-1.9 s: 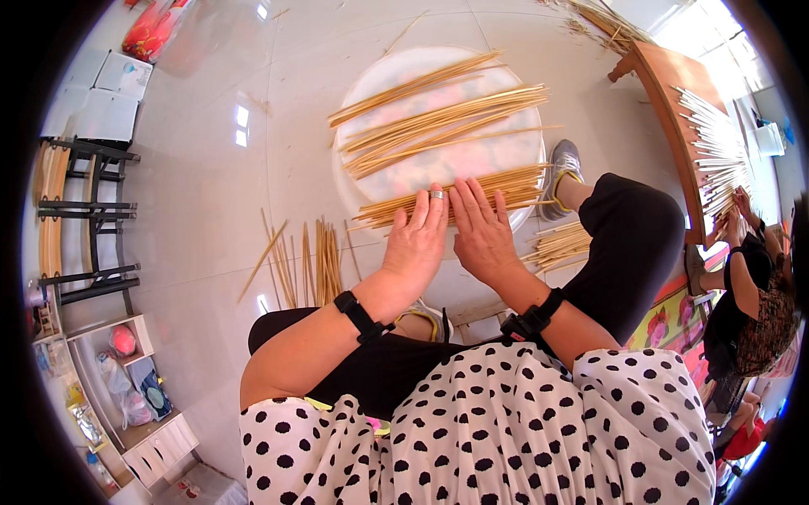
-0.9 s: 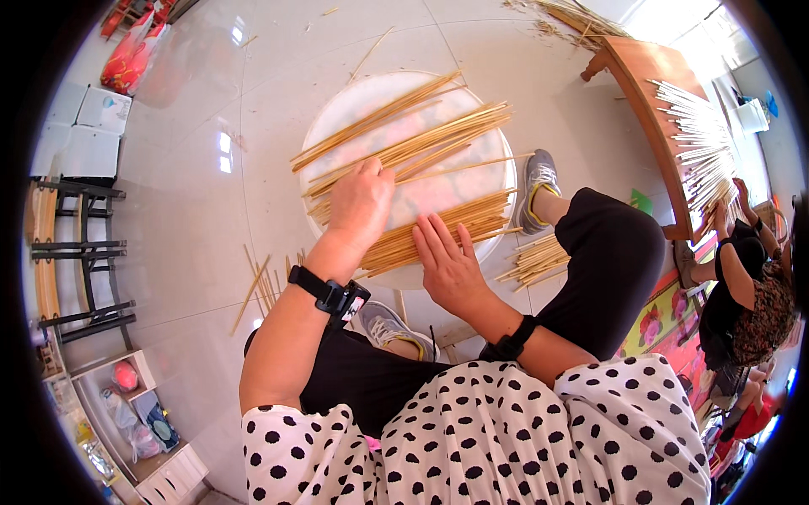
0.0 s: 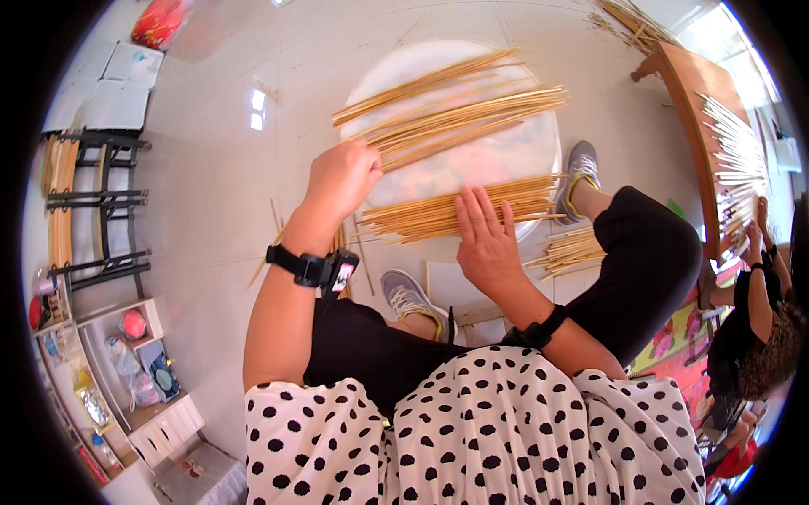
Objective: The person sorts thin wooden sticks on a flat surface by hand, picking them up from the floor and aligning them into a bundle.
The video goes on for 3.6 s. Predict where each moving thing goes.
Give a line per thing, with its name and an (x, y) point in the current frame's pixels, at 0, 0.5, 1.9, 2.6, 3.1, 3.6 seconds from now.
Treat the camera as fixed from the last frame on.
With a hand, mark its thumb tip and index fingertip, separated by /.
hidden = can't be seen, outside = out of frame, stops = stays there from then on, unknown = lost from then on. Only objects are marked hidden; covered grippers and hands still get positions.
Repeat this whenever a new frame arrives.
thin brown wooden stick: (436, 149) (447, 161) (466, 168) (443, 101) stops
left hand: (375, 173)/(371, 170) (378, 177)/(377, 175) (402, 182)/(397, 181) (357, 122)/(354, 125) (388, 160)/(382, 159) (386, 142)/(382, 140)

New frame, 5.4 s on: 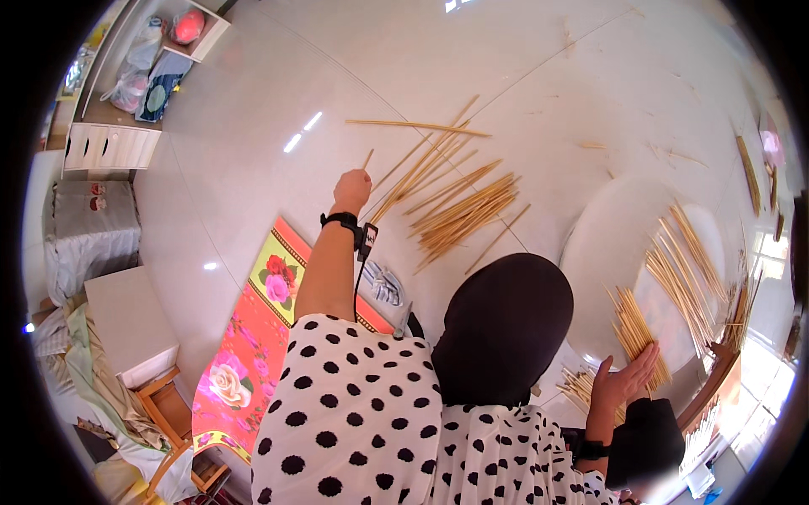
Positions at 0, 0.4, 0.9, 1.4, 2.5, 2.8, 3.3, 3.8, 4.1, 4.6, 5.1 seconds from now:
slender wooden stick: (399, 163) (396, 167) (422, 99) (677, 316) (646, 320) stops
left hand: (366, 180)/(366, 180) (370, 196)/(368, 195) (398, 160)/(403, 154) (664, 281)/(668, 285) (634, 286)/(637, 290) (634, 274)/(635, 282) (636, 303)/(638, 305) (635, 301)/(638, 311) (636, 299)/(640, 309) (639, 308)/(642, 313) (661, 340)/(662, 337)
right hand: (616, 358)/(654, 343) (621, 363)/(656, 347) (609, 353)/(649, 338) (605, 345)/(639, 326) stops

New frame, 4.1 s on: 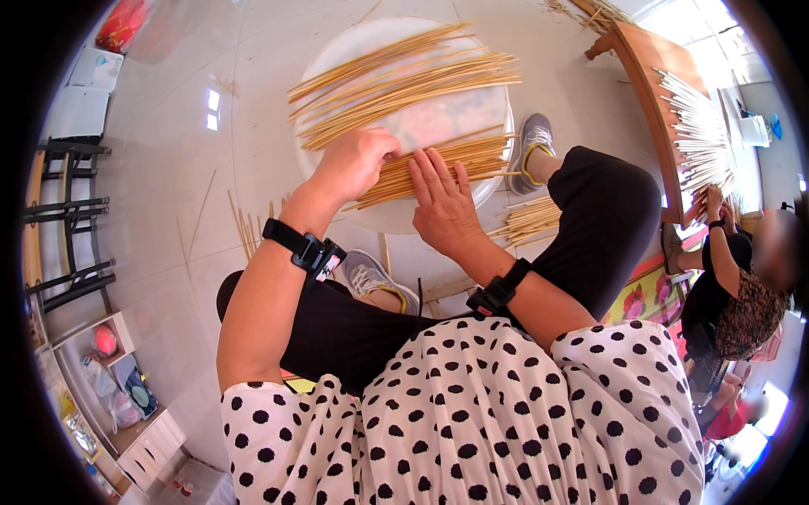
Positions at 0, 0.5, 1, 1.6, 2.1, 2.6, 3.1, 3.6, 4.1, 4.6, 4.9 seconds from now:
left hand: (378, 156)/(393, 154) (382, 158)/(394, 154) (460, 132)/(460, 128) (464, 135)/(466, 133) (348, 134)/(354, 132) (377, 167)/(381, 158) (402, 191)/(408, 155) (408, 204)/(406, 152) (403, 202)/(406, 151) (400, 203)/(401, 150) unknown

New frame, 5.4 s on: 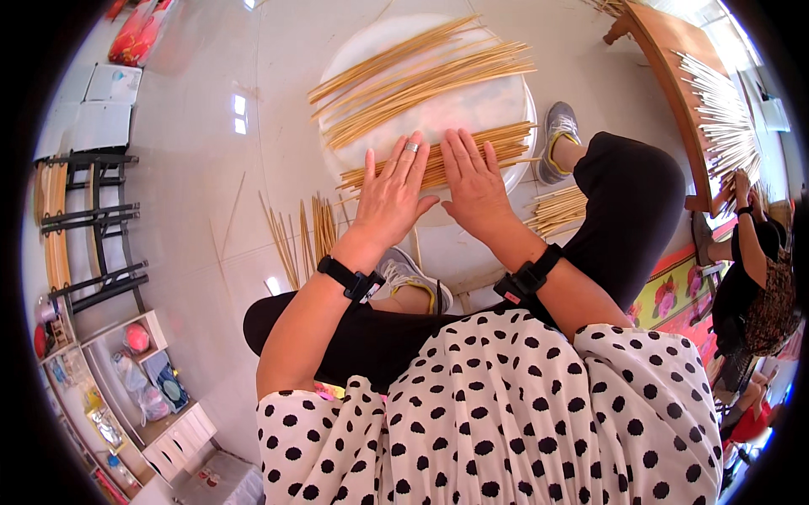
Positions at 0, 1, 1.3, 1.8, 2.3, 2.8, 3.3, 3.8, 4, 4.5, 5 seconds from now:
long golden wooden stick: (231, 216) (231, 216) (231, 216) (231, 216) (231, 216) (231, 216) (236, 217) (226, 254) (229, 245) (206, 234) (296, 121)
long pale wooden stick: (216, 250) (216, 250) (216, 250) (216, 250) (216, 250) (216, 250) (216, 250) (224, 260) (227, 245) (206, 232) (295, 119)
left hand: (431, 199)/(425, 143) (433, 213)/(431, 157) (436, 206)/(430, 142) (166, 275)/(151, 268) (294, 314)/(287, 314) (284, 286)/(274, 285) (245, 241)/(239, 237) (242, 285)/(239, 284) (248, 278)/(247, 276) (223, 259)/(227, 263) (271, 158)/(280, 133)
right hand: (449, 197)/(445, 140) (450, 196)/(440, 141) (458, 192)/(450, 137) (472, 186)/(459, 130) (491, 181)/(473, 127) (503, 183)/(488, 126) (495, 197)/(505, 134) (495, 197)/(498, 133) (505, 201)/(498, 139) (465, 204)/(460, 144) (449, 192)/(441, 142)

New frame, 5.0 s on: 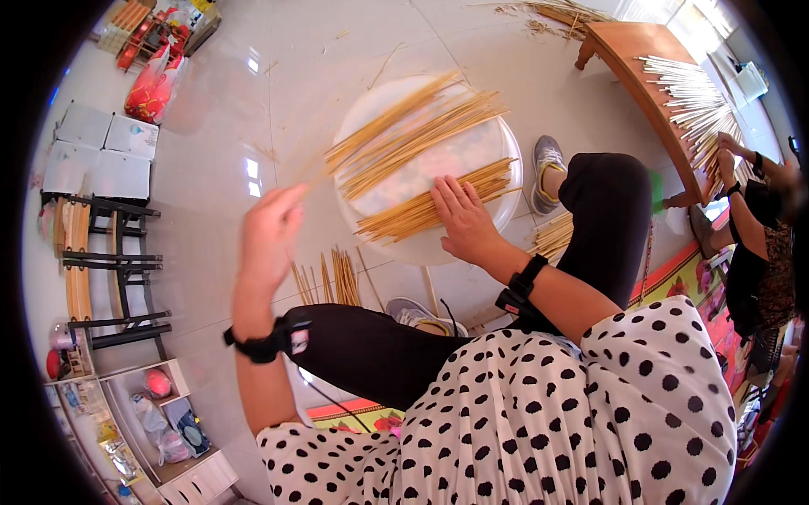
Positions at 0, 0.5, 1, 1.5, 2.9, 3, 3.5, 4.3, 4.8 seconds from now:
long golden wooden stick: (316, 177) (449, 174) (440, 168) (448, 166) (432, 147) (432, 145) (437, 146) hidden hidden
long pale wooden stick: (316, 174) (446, 171) hidden hidden hidden hidden hidden hidden hidden
left hand: (297, 207)/(303, 187) (394, 189)/(399, 181) (362, 178)/(364, 174) (383, 191)/(381, 188) (365, 194)/(359, 194) (366, 195)/(360, 194) (365, 193)/(361, 194) (353, 151)/(352, 150) (346, 152)/(344, 150)

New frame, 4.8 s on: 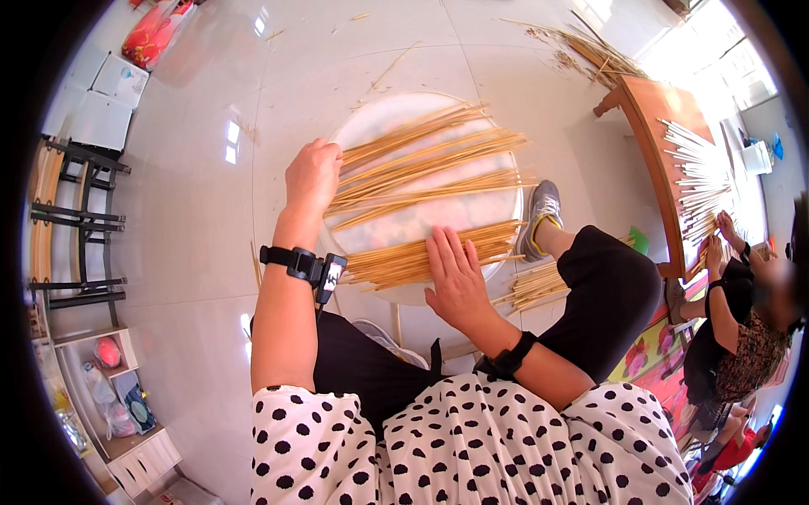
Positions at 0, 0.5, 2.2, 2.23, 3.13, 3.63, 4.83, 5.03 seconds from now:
thin tan wooden stick: (404, 141) (449, 217) (443, 226) (443, 226) (433, 226) (442, 220) stops
left hand: (339, 162)/(337, 161) (368, 230)/(368, 228) (368, 232)/(382, 226) (368, 231)/(382, 225) (382, 224)/(383, 219) (395, 230)/(400, 226) (389, 231)/(410, 232) (388, 236)/(405, 232)

